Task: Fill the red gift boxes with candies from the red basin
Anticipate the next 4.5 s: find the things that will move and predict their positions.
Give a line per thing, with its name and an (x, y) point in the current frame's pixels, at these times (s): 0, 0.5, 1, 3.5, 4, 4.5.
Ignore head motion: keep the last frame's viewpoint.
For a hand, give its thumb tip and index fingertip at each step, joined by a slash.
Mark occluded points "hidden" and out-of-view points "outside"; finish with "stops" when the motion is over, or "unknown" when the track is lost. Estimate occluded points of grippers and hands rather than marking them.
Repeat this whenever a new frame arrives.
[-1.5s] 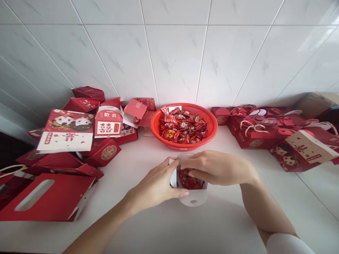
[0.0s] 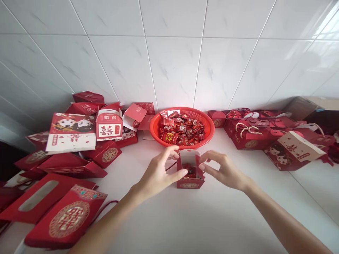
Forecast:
small red gift box with gold emblem: (190, 174) (189, 173) (189, 172) outside stops
red gift box with gold medallion and dark red cord: (66, 217) (66, 217) (66, 217) (110, 213) (154, 188) (176, 181)
left hand: (186, 170)/(180, 149) (183, 166)/(181, 147) (185, 167)/(185, 163) (119, 177)/(110, 179) (161, 158)/(156, 164) (165, 169)/(166, 153)
right hand: (199, 164)/(200, 167) (195, 169)/(197, 152) (200, 160)/(199, 161) unknown

